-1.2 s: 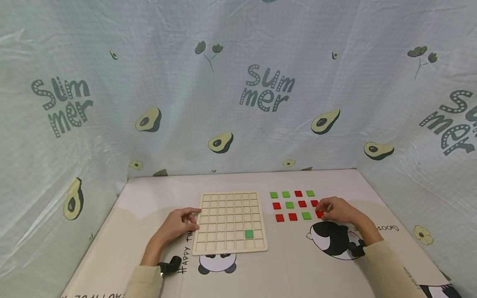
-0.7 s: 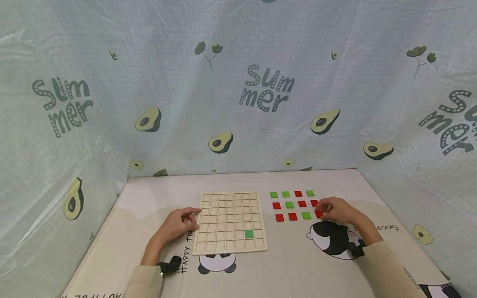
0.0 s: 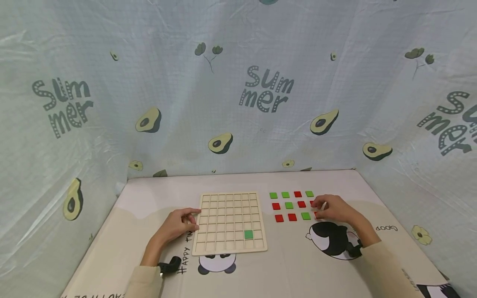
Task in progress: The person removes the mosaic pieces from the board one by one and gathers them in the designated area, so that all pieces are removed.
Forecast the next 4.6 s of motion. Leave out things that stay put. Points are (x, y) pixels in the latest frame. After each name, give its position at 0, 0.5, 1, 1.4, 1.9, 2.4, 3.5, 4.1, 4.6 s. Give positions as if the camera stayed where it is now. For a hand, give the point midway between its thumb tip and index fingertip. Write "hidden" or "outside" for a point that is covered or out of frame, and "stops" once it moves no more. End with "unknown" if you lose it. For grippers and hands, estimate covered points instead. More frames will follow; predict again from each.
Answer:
right hand: (310, 212) (288, 212) (264, 217) (250, 228) (245, 234) (244, 235) (243, 236) (246, 232) (248, 227)

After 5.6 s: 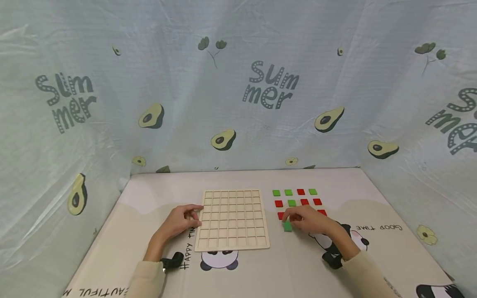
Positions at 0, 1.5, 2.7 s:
right hand: (285, 222) (282, 231) (281, 232)

